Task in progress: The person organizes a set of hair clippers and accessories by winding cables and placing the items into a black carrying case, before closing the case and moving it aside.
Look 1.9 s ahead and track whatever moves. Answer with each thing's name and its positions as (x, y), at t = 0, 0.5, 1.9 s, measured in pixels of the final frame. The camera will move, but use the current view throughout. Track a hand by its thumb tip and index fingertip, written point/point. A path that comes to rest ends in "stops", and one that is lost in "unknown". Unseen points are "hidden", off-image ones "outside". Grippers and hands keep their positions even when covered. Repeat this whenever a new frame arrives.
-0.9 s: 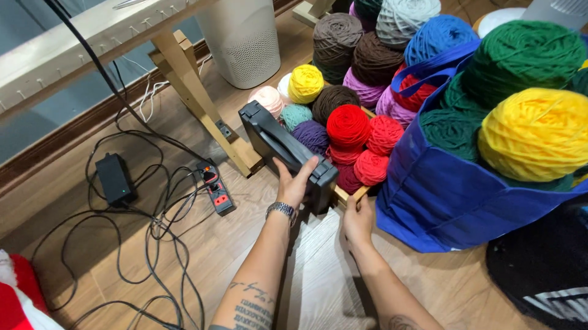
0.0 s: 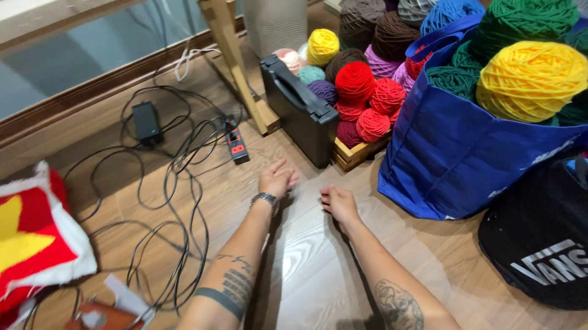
left hand: (290, 172)/(283, 161) (154, 321)/outside outside
right hand: (330, 187)/(323, 191) (259, 282)/(259, 268) (186, 321)/(191, 311)

